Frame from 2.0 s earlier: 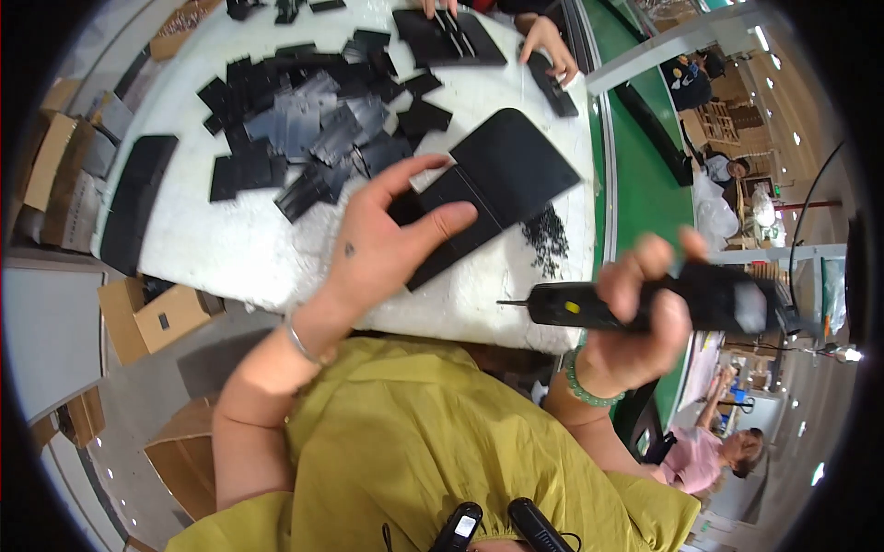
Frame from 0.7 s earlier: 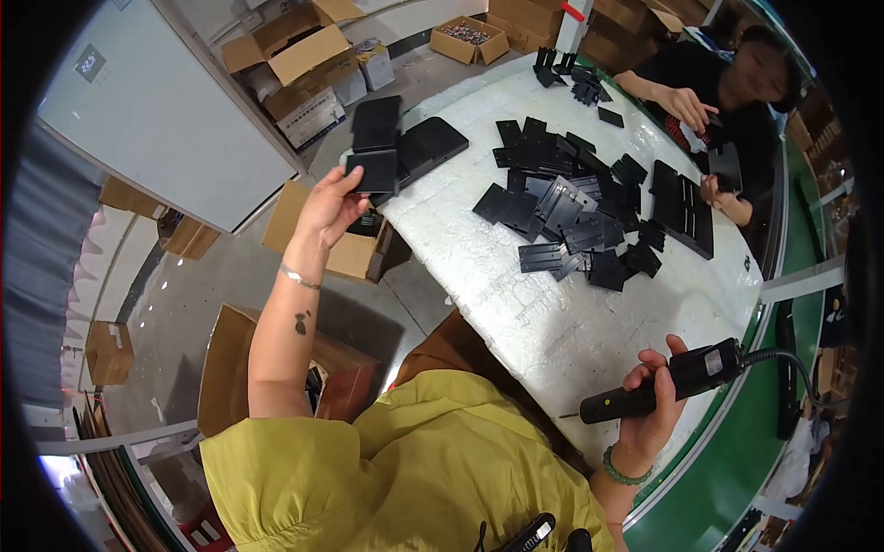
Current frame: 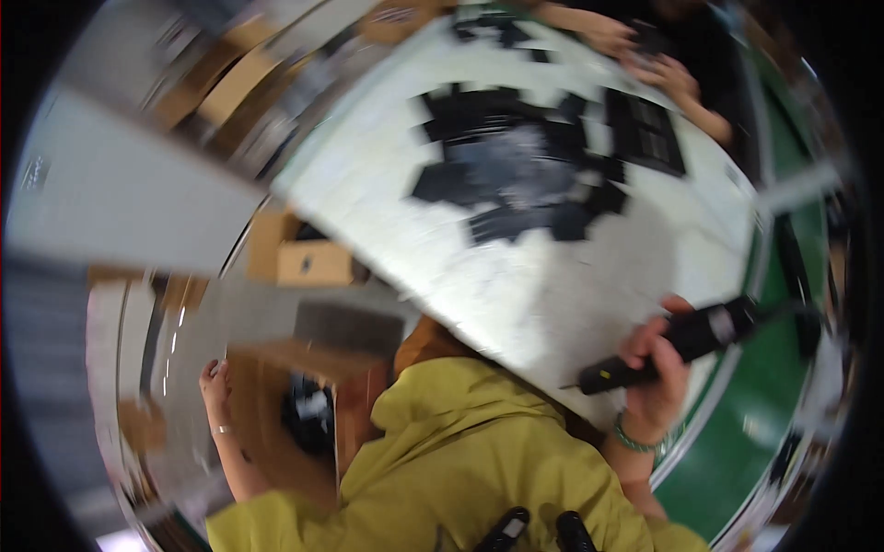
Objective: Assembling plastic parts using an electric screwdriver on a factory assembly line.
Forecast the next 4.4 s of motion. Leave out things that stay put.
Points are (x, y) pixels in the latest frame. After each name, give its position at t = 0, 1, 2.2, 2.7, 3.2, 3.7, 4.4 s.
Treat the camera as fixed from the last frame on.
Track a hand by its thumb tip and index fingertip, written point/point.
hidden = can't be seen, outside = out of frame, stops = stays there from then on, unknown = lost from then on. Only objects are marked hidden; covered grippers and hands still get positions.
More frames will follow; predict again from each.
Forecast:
black electric screwdriver: (670, 345) (737, 460) (744, 472) (728, 465) (721, 456) (712, 452) (708, 413)
black plastic base panel: (638, 135) (662, 158) (593, 346) (593, 346) (593, 346) (593, 346) (587, 355)
small black cover plate: hidden (568, 225) (568, 225) (568, 225) (576, 244) (584, 347) (580, 344)
left hand: (226, 363)/(220, 363) (638, 170)/(668, 133) (658, 390)/(669, 382) (638, 383)/(673, 364) (580, 239)/(596, 228) (588, 337)/(597, 326) (579, 348)/(585, 322)
right hand: (657, 342)/(666, 295) (744, 455)/(763, 427) (751, 486)/(788, 456) (724, 489)/(777, 464) (726, 485)/(772, 452) (727, 481)/(768, 447) (721, 419)/(755, 357)

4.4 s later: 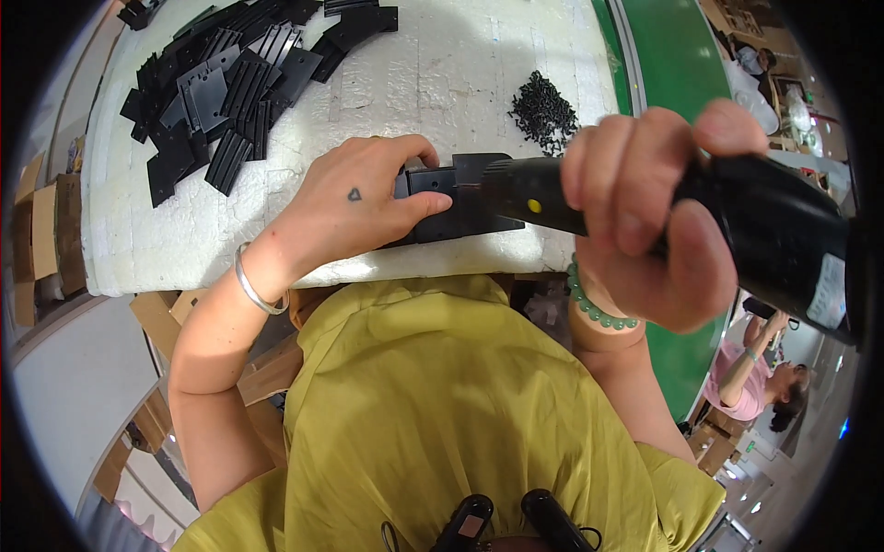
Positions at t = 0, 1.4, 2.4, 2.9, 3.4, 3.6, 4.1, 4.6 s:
black electric screwdriver: (670, 218) (702, 99) (758, 208) (744, 275) (690, 253) (649, 279) (574, 300) (536, 296)
black plastic base panel: (449, 203) (435, 183) stops
small black cover plate: (431, 196) (422, 185) hidden hidden (421, 181) (421, 181) (425, 186) (430, 183)
left hand: (433, 200)/(423, 166) (425, 181)/(412, 136) (533, 139)/(536, 126) (504, 182)/(516, 171) (461, 180)/(478, 123) (399, 157)/(412, 92) (440, 199)/(417, 150) (443, 199)/(421, 153)
right hand: (703, 222)/(708, 79) (675, 60)/(685, 31) (795, 224)/(826, 167) (760, 373)/(822, 313) (723, 319)/(789, 231) (659, 320)/(724, 226) (498, 328)/(581, 263) (451, 329)/(544, 278)

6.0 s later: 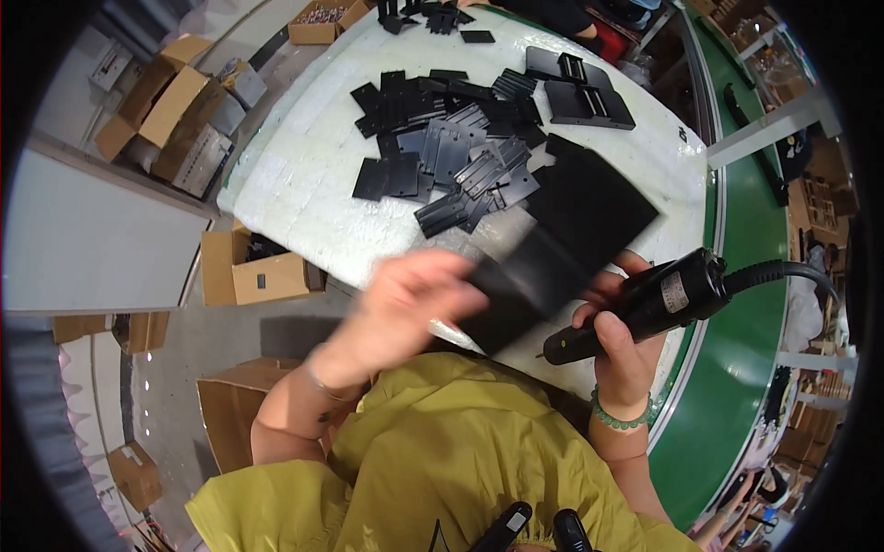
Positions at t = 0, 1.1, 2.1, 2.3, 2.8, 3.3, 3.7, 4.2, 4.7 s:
black electric screwdriver: (642, 306) (689, 380) (744, 295) (756, 325) (760, 381) (743, 405) (749, 391) (727, 380) (721, 387)
black plastic base panel: (555, 248) (294, 165) stops
black plastic base panel: (590, 105) (585, 99) (566, 320) stops
small black cover plate: hidden hidden (535, 184) (535, 184) (535, 184) (535, 184) (526, 184) (570, 278) (557, 321)
left hand: (472, 299)/(474, 268) (575, 124)/(584, 82) (615, 269)/(628, 250) (643, 275)/(649, 268) (656, 280)/(660, 288) (657, 287)/(664, 296) (551, 183)/(558, 152) (564, 277)/(588, 235) (556, 324)/(580, 306)
right hand: (597, 320)/(627, 255) (644, 370)/(683, 328) (729, 264)/(744, 246) (746, 298)/(767, 280) (764, 413)/(808, 379) (744, 451)/(789, 429) (758, 420)/(806, 393) (748, 416)/(783, 383) (746, 425)/(777, 394)

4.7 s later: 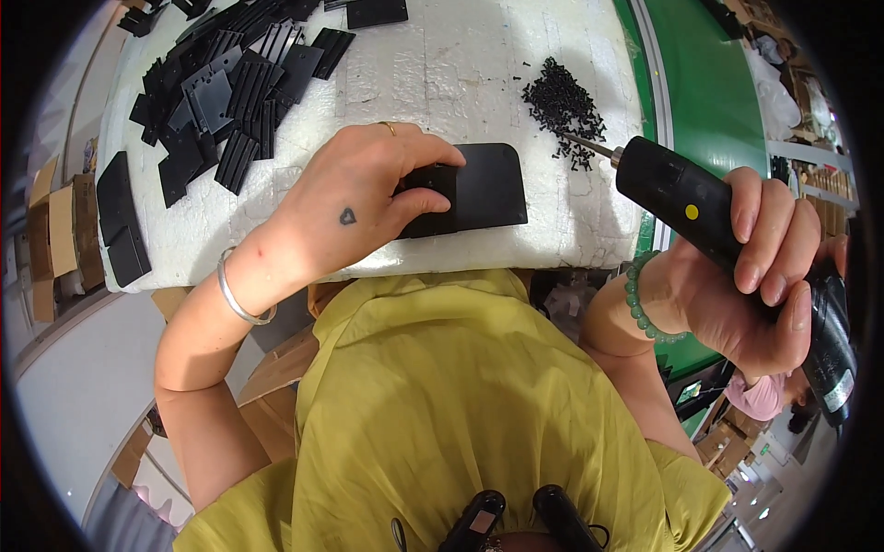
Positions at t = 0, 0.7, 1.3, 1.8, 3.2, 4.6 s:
black electric screwdriver: (739, 241) (657, 223) (533, 225) (474, 230) (681, 41) (661, 295)
left hand: (436, 201)/(457, 162) (434, 199)/(425, 154) (449, 197)/(438, 165) (447, 198)/(436, 172) (466, 151)/(454, 108) (436, 168)/(428, 85)
right hand: (795, 320)/(842, 267) (702, 273)/(751, 55) (451, 225)/(523, 107) (433, 238)/(482, 82) (633, 2)/outside (641, 320)/(743, 221)

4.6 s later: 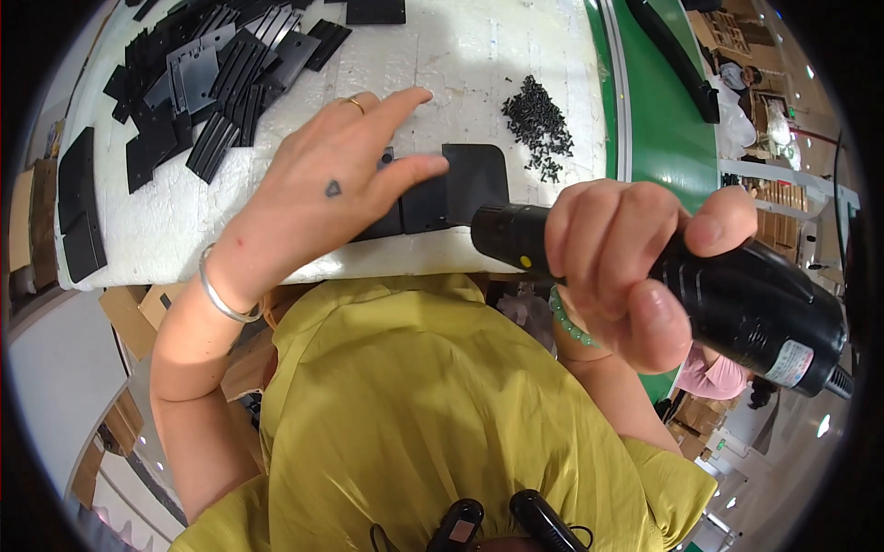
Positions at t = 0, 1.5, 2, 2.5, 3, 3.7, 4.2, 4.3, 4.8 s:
black electric screwdriver: (663, 276) (639, 139) (590, 141) (508, 123) (516, 127) (608, 152) (676, 226) (676, 209) (687, 111)
black plastic base panel: (80, 206) (80, 206) (80, 206) (80, 206) (77, 276) hidden hidden hidden hidden
black plastic base panel: (425, 195) (418, 71) (443, 116) (45, 203) (77, 335) hidden hidden hidden hidden
black plastic base panel: hidden outside outside outside outside outside outside outside (438, 197)
small black cover plate: (424, 197) (390, 113) (444, 153) (50, 208) (80, 338) hidden hidden hidden hidden
left hand: (419, 172)/(421, 91) (395, 118)/(367, 60) (158, 36)/(295, 46) (83, 239)/(85, 225) (104, 372)/(103, 362) (167, 75)/(167, 58) outside outside (407, 259)/(443, 155)
right hand: (645, 298)/(723, 219) (586, 176)/(608, 57) (498, 184)/(518, 95) (481, 114)/(460, 62) (514, 101)/(482, 56) (588, 166)/(560, 101) (662, 224)/(653, 179) (667, 208)/(657, 161) (672, 77)/(680, 55)

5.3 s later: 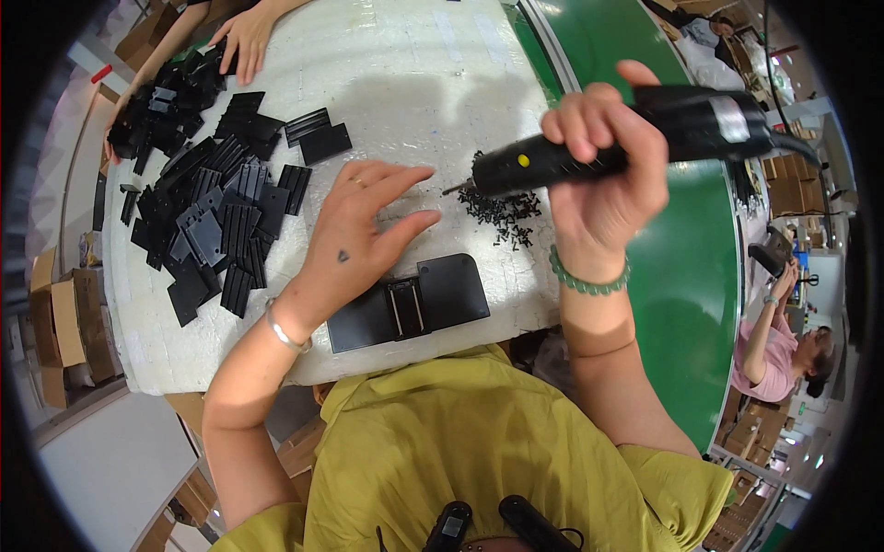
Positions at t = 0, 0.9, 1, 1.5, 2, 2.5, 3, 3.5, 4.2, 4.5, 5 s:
black electric screwdriver: (622, 138) (632, 300) (629, 310) (622, 283) (643, 291) (616, 282) (622, 290) (503, 345) (425, 364) (418, 364) (411, 361)
small black cover plate: (325, 144) (325, 144) (325, 144) (325, 144) (328, 145) (398, 297) (405, 305) (409, 302) (418, 304) stops
left hand: (428, 220)/(428, 184) (431, 259)/(435, 246) (431, 261)/(434, 248) (402, 212)/(409, 155) (324, 153)/(314, 135) (392, 290)/(396, 265) (395, 295)/(401, 262) (408, 304)/(399, 274) (417, 300)/(406, 276) (418, 300)/(406, 278) (415, 304)/(407, 285)
right hand: (621, 109)/(621, 59) (685, 355)/(761, 253) (680, 371)/(760, 269) (635, 310)/(697, 179) (654, 304)/(695, 193) (684, 302)/(717, 222) (688, 306)/(715, 240) (531, 374)/(539, 265) (399, 369)/(422, 322) (400, 363)/(409, 304) (414, 383)/(420, 341)

